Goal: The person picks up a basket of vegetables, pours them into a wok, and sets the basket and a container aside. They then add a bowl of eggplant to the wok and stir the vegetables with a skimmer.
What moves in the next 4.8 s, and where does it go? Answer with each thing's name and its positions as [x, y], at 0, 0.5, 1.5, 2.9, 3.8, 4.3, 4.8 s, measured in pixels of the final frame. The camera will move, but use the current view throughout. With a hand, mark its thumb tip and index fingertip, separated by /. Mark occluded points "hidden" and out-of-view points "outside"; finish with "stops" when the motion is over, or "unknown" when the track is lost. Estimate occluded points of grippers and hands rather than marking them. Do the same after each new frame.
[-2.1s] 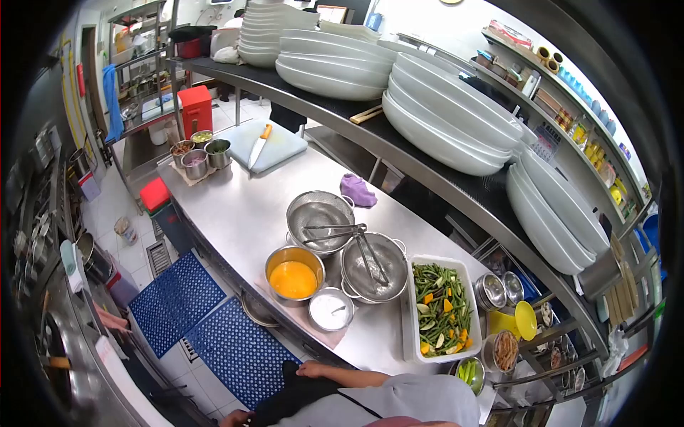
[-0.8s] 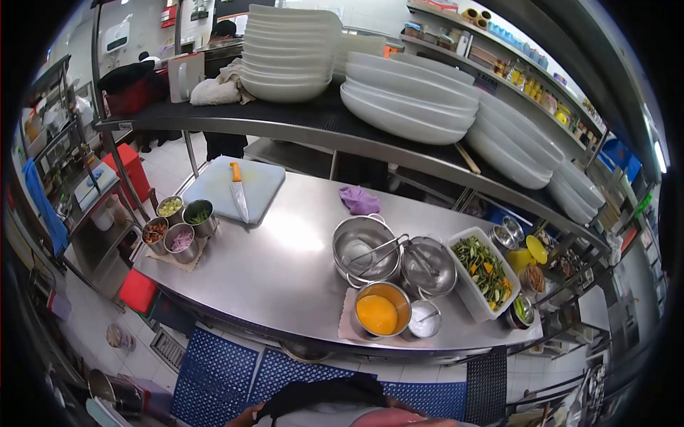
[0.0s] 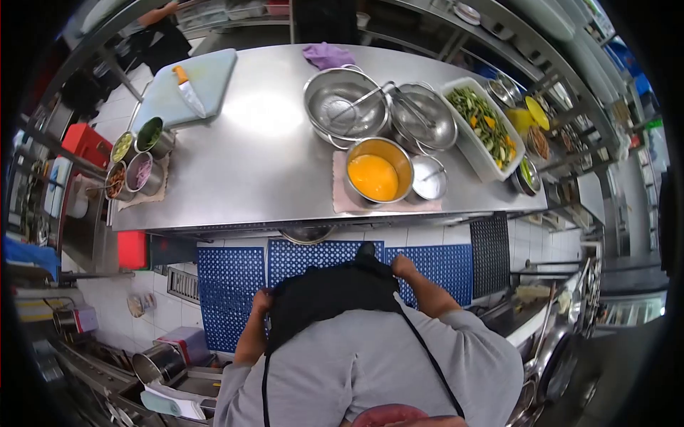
left hand: [272, 294]/[273, 294] [283, 269]/[285, 268] [296, 265]/[295, 260] [272, 303]/[273, 306] [288, 307]/[288, 307] [287, 298]/[288, 297] [288, 297]/[289, 295]
right hand: [392, 264]/[394, 267] [396, 277]/[391, 276] [402, 261]/[404, 260] [396, 278]/[392, 276] [389, 268]/[388, 269] [390, 273]/[391, 275] [394, 278]/[390, 276]

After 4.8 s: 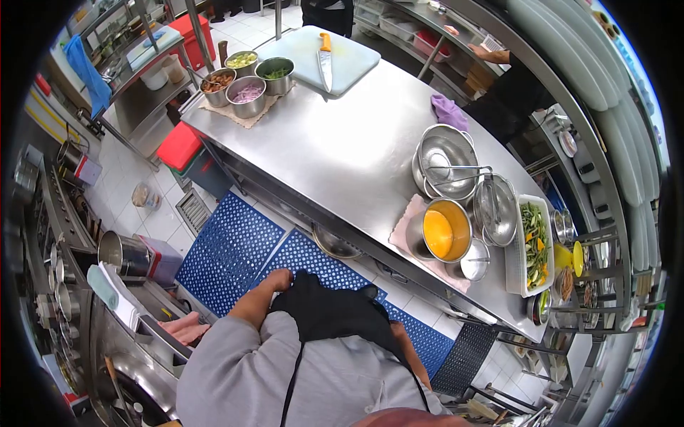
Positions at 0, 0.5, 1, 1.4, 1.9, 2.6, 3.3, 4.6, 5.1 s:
left hand: [288, 285]/[290, 284] [279, 286]/[280, 285] [278, 287]/[281, 285] [282, 283]/[285, 279] [277, 285]/[280, 280] [274, 285]/[279, 281] [278, 279]/[280, 278] [381, 284]/[384, 282] [365, 289]/[363, 289]
right hand: [386, 327]/[384, 324] [384, 318]/[384, 320] [381, 326]/[384, 323] [379, 314]/[380, 322] [377, 314]/[378, 321] [380, 325]/[378, 321] [382, 315]/[380, 323] [528, 318]/[524, 317] [536, 325]/[531, 323]

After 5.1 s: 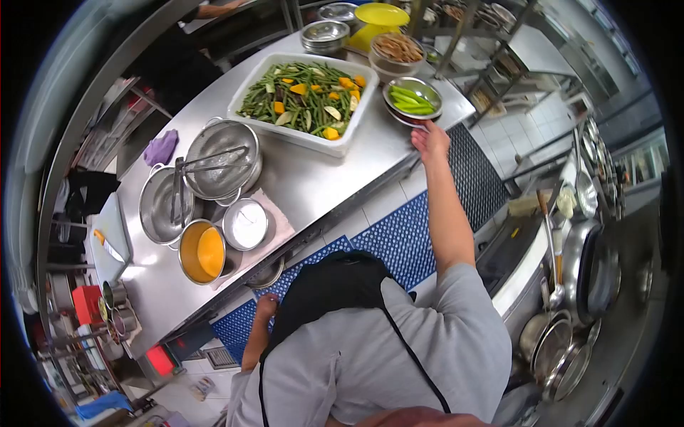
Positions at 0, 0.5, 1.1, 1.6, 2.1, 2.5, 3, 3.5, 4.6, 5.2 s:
white perforated plastic basket: [303, 100] [303, 100] [303, 100] [303, 100] [303, 100] [303, 100] [303, 100] [303, 100] [302, 101] [316, 121]
left hand: [277, 300]/[278, 300] [285, 287]/[286, 287] [180, 295]/[178, 294] [177, 287]/[169, 290] [181, 288]/[169, 292] [183, 289]/[166, 291] [185, 288]/[179, 285] stops
right hand: [427, 119]/[422, 124] [374, 134]/[375, 144] [366, 135]/[370, 142] [364, 139]/[368, 144] [363, 138]/[367, 143] [362, 138]/[366, 143] [362, 139]/[367, 144] [361, 139]/[365, 145] [355, 115]/[353, 130] [357, 158]/[359, 171]

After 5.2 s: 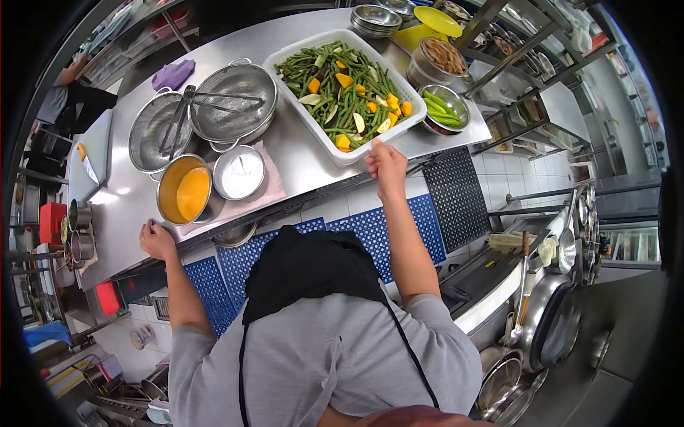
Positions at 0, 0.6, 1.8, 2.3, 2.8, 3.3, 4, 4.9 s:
white perforated plastic basket: [344, 94] [346, 94] [344, 93] [353, 52] [369, 133] [414, 308] outside outside
left hand: [153, 225]/[151, 221] [146, 147]/[145, 138] [301, 42]/[298, 36] [277, 2]/outside [332, 37]/[336, 34] [470, 191]/[475, 197] outside outside
right hand: [376, 141]/[373, 155] [373, 140]/[377, 154] [371, 133]/[384, 137] [415, 84]/[427, 89] [408, 223]/[426, 224] [383, 387]/[402, 382] outside outside

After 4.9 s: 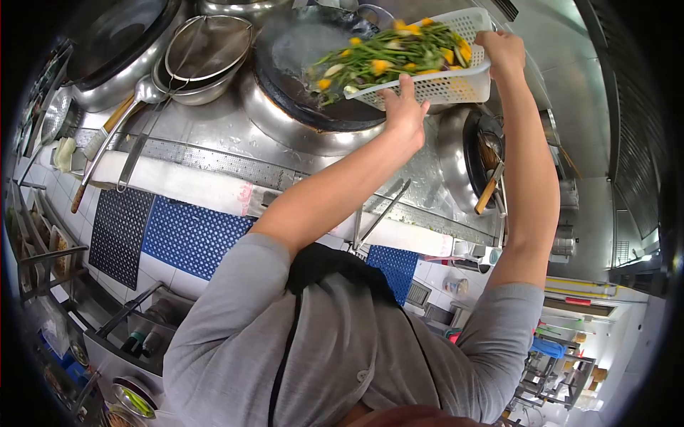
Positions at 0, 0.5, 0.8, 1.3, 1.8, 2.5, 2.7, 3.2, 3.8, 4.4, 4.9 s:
white perforated plastic basket: [419, 62] [422, 42] [427, 33] [434, 37] [480, 70] [462, 130] [470, 135] [505, 168] [505, 153] [497, 161] [488, 131]
left hand: [404, 76]/[383, 90] [394, 61]/[407, 68] [410, 66]/[427, 68] [429, 68]/[441, 72] [405, 62]/[404, 65] [433, 154]/[425, 114] [455, 151]/[445, 100] [463, 164]/[508, 165] [466, 154]/[510, 153] [453, 171]/[493, 162] [451, 156]/[470, 110]
right hand: [478, 38]/[483, 43] outside/[472, 1] [459, 0]/outside [479, 27]/[483, 10] [521, 109]/[518, 116] [460, 193]/[452, 197] [454, 211]/[448, 214] [439, 220]/[432, 223] [393, 222]/[393, 218] [511, 153]/[497, 130] [503, 193]/[486, 179]

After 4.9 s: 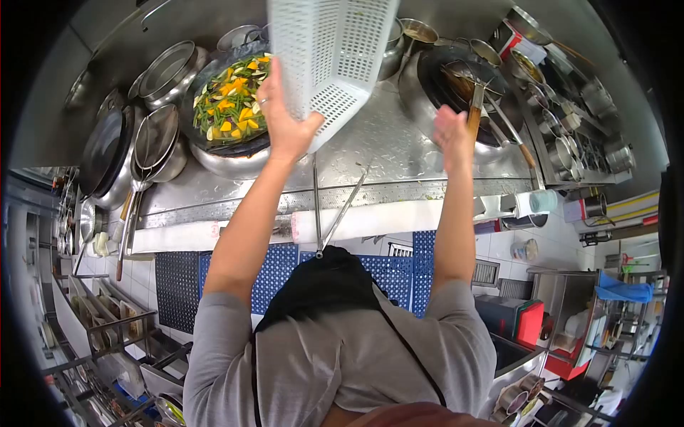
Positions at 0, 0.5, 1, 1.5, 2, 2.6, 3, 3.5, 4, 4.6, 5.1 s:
white perforated plastic basket: [329, 59] [282, 100] [216, 161] [256, 155] [274, 129] [158, 221] [173, 425] outside outside [150, 416] [123, 287]
translucent plastic container: hidden hidden outside outside outside outside outside outside outside [186, 337] [338, 90]
left hand: [313, 114]/[274, 62] [263, 171]/[251, 127] [214, 235]/[191, 188] [242, 242]/[192, 182] [269, 191]/[221, 148] [209, 285]/[178, 264] [197, 424]/outside outside outside outside [142, 354]/[133, 325]
right hand: [465, 114]/[442, 111] [394, 201]/[383, 203] [332, 188]/[331, 185] [301, 90]/[293, 76] [396, 69]/[401, 69] [271, 183]/[258, 175] [224, 276]/[223, 274] [224, 421]/[227, 411] outside/[217, 425] [224, 291]/[215, 271] [439, 113]/[429, 101]

